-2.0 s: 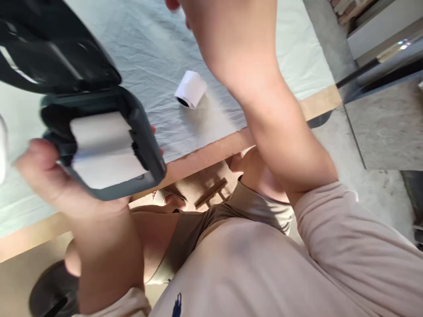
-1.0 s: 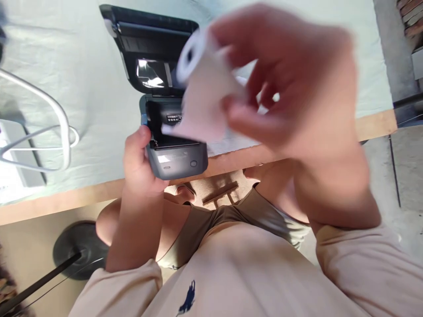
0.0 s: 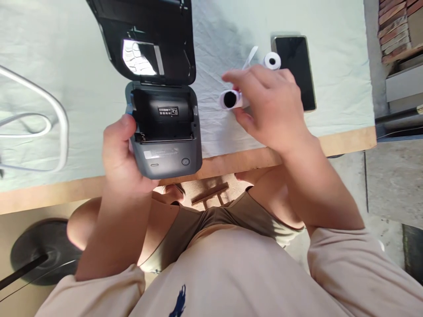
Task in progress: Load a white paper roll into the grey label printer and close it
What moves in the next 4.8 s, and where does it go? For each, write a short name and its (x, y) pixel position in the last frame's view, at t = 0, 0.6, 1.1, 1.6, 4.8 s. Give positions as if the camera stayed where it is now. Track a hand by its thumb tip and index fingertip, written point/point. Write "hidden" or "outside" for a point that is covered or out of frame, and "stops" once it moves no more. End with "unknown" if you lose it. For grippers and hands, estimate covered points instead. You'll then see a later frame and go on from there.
grey label printer: (164, 120) (165, 118) (169, 121) (169, 124) (186, 126)
white paper roll with wide black core: (231, 100) (224, 94) (203, 98) (186, 105) (190, 161)
left hand: (135, 114)/(158, 99) (135, 115)/(165, 102) (130, 107)/(162, 105) (141, 112)/(162, 106) (210, 271)/(199, 255)
right hand: (236, 108)/(221, 79) (232, 89)/(232, 75) (196, 123)/(193, 84) (176, 104)/(176, 94) (186, 145)/(196, 80)

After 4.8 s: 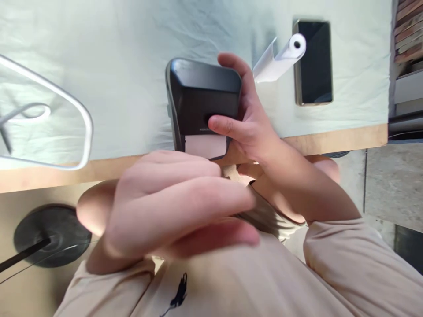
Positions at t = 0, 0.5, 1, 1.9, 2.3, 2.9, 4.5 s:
grey label printer: (205, 107) (201, 96) (198, 99) (213, 107) (201, 101) (198, 97) (200, 96)
white paper roll with wide black core: (206, 145) (206, 137) (201, 133) (218, 113) (300, 50) (244, 106) (244, 106)
left hand: (245, 241)/(232, 226) (146, 72)/(184, 72) (161, 79)/(178, 92) (197, 86)/(202, 91) (166, 77)/(188, 92) (152, 75)/(186, 83) (160, 69)/(194, 89)
right hand: (210, 123)/(216, 59) (219, 94)/(222, 29) (210, 121)/(212, 28) (227, 117)/(217, 96) (281, 73)/(281, 39) (276, 92)/(281, 63) (275, 72)/(290, 28)

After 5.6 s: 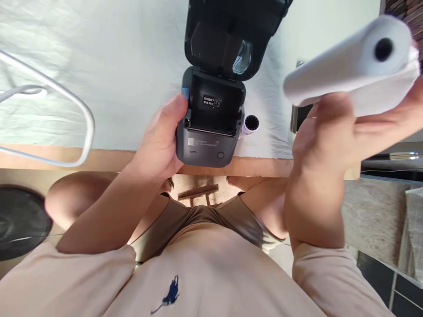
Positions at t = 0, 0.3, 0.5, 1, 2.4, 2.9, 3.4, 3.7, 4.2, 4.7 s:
white paper roll with narrow core: (350, 66) (229, 107) (225, 117) (210, 117) (205, 147) (218, 123) (277, 102) (311, 90) (281, 105) (281, 105)
white paper roll with wide black core: (249, 125) (249, 125) (249, 125) (249, 125) (249, 125) (249, 125) (249, 125) (249, 125) (247, 124) (273, 117)
right hand: (334, 89)/(399, 28) (232, 119)/(213, 80) (228, 113)/(216, 111) unknown

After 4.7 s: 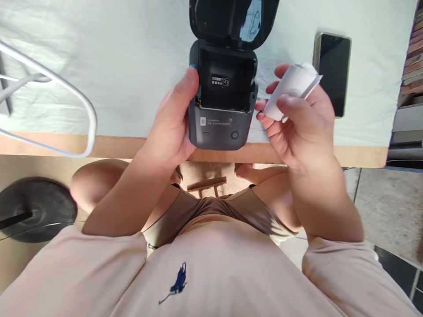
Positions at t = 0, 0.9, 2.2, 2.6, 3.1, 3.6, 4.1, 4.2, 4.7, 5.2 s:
grey label printer: (222, 90) (223, 93) (228, 106) (223, 104) (232, 103) (237, 105) (230, 100) (231, 99) (232, 97) (229, 97)
white paper roll with narrow core: (295, 79) (295, 79) (295, 79) (295, 79) (295, 79) (295, 79) (295, 79) (295, 79) (295, 79) (337, 44)
white paper roll with wide black core: (291, 92) (221, 94) (223, 143) (214, 141) (234, 108) (238, 114) (383, 78) (337, 91) (274, 112) (274, 112)
left hand: (196, 54)/(232, 72) (198, 62)/(227, 85) (188, 60)/(229, 81) (190, 76)/(205, 96) (213, 84)/(232, 90) (225, 94)/(235, 92) (199, 72)/(229, 87) (202, 74)/(232, 86) (203, 73)/(233, 90) (205, 83)/(224, 89)
right hand: (278, 98)/(274, 71) (228, 99)/(224, 102) (232, 103)/(230, 61) (237, 123)/(232, 64) (268, 81)/(255, 84) (238, 114)/(237, 96) (371, 89)/(332, 71) (323, 105)/(322, 80) (306, 104)/(318, 75) (326, 56)/(337, 41)

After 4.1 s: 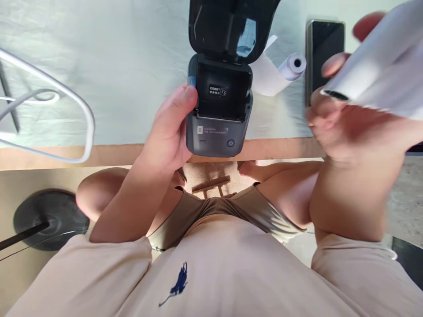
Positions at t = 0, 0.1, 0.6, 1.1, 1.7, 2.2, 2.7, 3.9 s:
white paper roll with narrow core: (286, 70) (286, 70) (286, 70) (325, 29) (330, 32) (337, 49) (241, 70) (221, 104)
white paper roll with wide black core: (373, 60) (328, 78) (267, 106) stops
left hand: (185, 74)/(216, 86) (188, 76)/(220, 84) (189, 75)/(221, 88) (192, 85)/(213, 88) (197, 76)/(216, 86) (196, 82)/(217, 82) (204, 82)/(216, 85) (223, 136)/(161, 55)
right hand: (363, 73)/(322, 58) (316, 94)/(313, 68) (299, 95)/(309, 64) (314, 43)/(326, 26) (324, 46)/(330, 24) (312, 55)/(334, 22) (235, 104)/(231, 76) (255, 39)/outside

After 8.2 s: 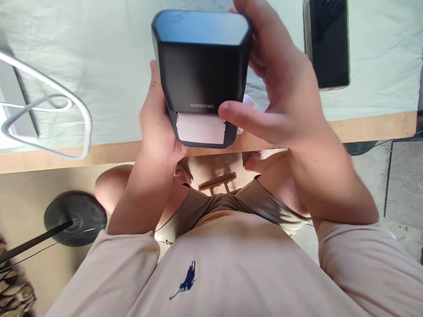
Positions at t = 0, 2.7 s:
white paper roll with narrow core: (201, 129) (313, 42)
left hand: (157, 59)/(185, 63) (155, 44)/(212, 51)
right hand: (224, 111)/outside (283, 65)/(291, 34)

